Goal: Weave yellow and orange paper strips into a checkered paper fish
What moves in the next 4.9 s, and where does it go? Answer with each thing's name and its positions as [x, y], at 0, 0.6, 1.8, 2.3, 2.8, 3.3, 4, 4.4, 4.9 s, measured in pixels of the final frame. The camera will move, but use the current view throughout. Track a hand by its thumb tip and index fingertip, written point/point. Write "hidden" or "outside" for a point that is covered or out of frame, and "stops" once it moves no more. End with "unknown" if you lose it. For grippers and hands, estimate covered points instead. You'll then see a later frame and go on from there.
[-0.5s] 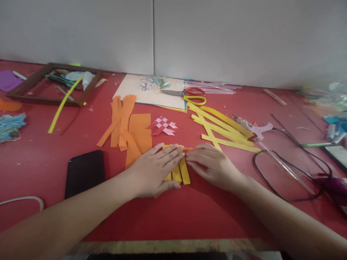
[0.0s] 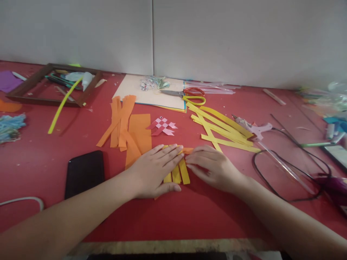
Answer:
long orange paper strip: [134, 152] [134, 152] [134, 152] [145, 168] [132, 143] [146, 159] [153, 153] stops
pink checkered paper fish: [163, 126] [163, 126] [166, 121] [158, 117] stops
left hand: [183, 189]/[182, 155] [184, 191]/[185, 153] [163, 121]/[166, 118] [156, 149]/[158, 146] [162, 165]/[152, 174] [158, 147]/[163, 144] [154, 150]/[154, 151] stops
right hand: [192, 164]/[187, 166] [192, 163]/[185, 153] [168, 140]/[163, 143] [149, 190]/[157, 181] [163, 176]/[161, 180] [170, 150]/[160, 151] [174, 142]/[170, 144] [169, 148]/[163, 151] [182, 150]/[178, 154]

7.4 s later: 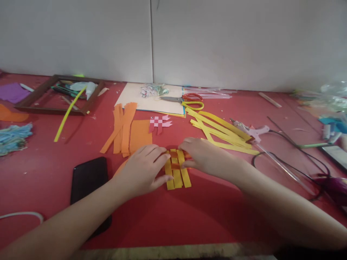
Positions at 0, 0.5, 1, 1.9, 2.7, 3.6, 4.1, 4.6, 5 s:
long orange paper strip: [123, 166] [135, 157] [140, 156] stops
left hand: [170, 175]/[168, 158] [178, 198]/[184, 166] [176, 211]/[186, 169] unknown
right hand: [181, 164]/[183, 156] [190, 153]/[192, 155] [196, 155]/[196, 161] [194, 154]/[191, 158] [181, 150]/[175, 152] [175, 149]/[175, 154] [184, 146]/[183, 148] [181, 148]/[181, 151] [180, 149]/[181, 152]

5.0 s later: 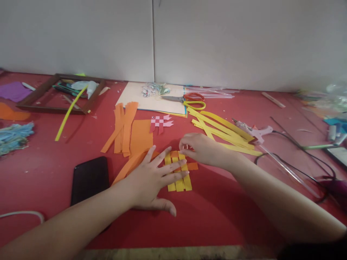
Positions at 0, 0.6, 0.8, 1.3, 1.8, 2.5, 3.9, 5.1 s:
long orange paper strip: [141, 156] [141, 156] [141, 156] [142, 155] [144, 153] [144, 153] [174, 148] [171, 153]
left hand: [178, 212]/[188, 173] [178, 215]/[192, 175] [172, 170]/[173, 156] [180, 189]/[184, 171] [181, 212]/[186, 172] [181, 215]/[186, 172] [169, 156]/[165, 170] [163, 151]/[169, 153]
right hand: [181, 149]/[182, 152] [184, 149]/[182, 152] [183, 149]/[182, 152] [183, 153]/[185, 160] [192, 159]/[188, 163] [192, 159]/[187, 163] [198, 127]/[200, 133] [178, 154]/[179, 140]

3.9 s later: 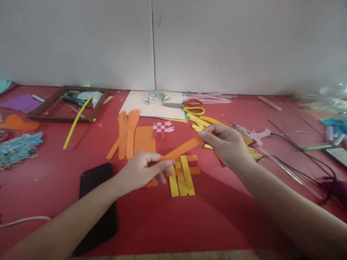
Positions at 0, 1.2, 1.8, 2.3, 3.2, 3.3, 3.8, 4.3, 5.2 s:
long orange paper strip: [176, 152] [173, 157] [174, 149] [175, 148] [176, 153] [177, 164] [166, 201] [167, 182] [171, 170]
left hand: [172, 161]/[169, 174] [166, 156]/[172, 158] [165, 148]/[162, 147] [165, 149]/[165, 146] [168, 157]/[166, 153] [174, 167]/[171, 161] [178, 185]/[173, 188] [172, 164]/[167, 171] [147, 136]/[167, 154]
right hand: [198, 132]/[200, 138] [181, 158]/[181, 145] [186, 146]/[189, 141] [188, 145]/[191, 142] [191, 144]/[193, 143] [191, 150]/[193, 149] [179, 179]/[175, 176] [184, 165]/[183, 161] [185, 161]/[180, 162]

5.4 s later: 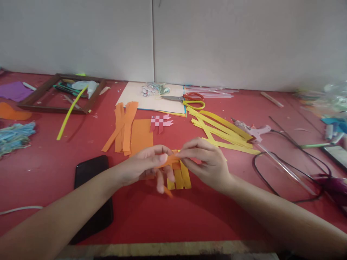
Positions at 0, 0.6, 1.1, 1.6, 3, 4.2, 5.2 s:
long orange paper strip: [167, 162] [160, 158] [157, 154] [146, 169] [153, 160] [153, 159] [150, 158]
left hand: [167, 152]/[171, 159] [168, 154]/[165, 155] [155, 150]/[156, 150] [167, 160]/[165, 157] [161, 159]/[165, 156] [160, 157]/[165, 158] [147, 157]/[152, 155]

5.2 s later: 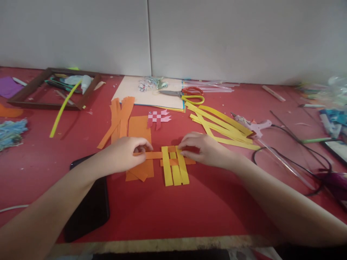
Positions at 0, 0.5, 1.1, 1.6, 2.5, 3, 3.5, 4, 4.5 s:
long orange paper strip: [147, 155] [147, 156] [148, 156] [142, 154] [157, 157] [158, 157] [155, 157] [158, 156] [161, 159]
left hand: [144, 154]/[149, 152] [144, 156]/[150, 152] [152, 154]/[151, 153] [143, 151]/[145, 150] [157, 155]/[154, 151] [162, 155]/[159, 150] [162, 154]/[159, 150] [159, 156]/[160, 154] [161, 159]/[167, 157]
right hand: [182, 152]/[179, 152] [181, 151]/[179, 153] [175, 163]/[171, 160] [174, 166]/[164, 168] [172, 149]/[167, 150] [177, 151]/[172, 146] [177, 155]/[173, 153] [177, 158]/[175, 157] [176, 164]/[176, 160]

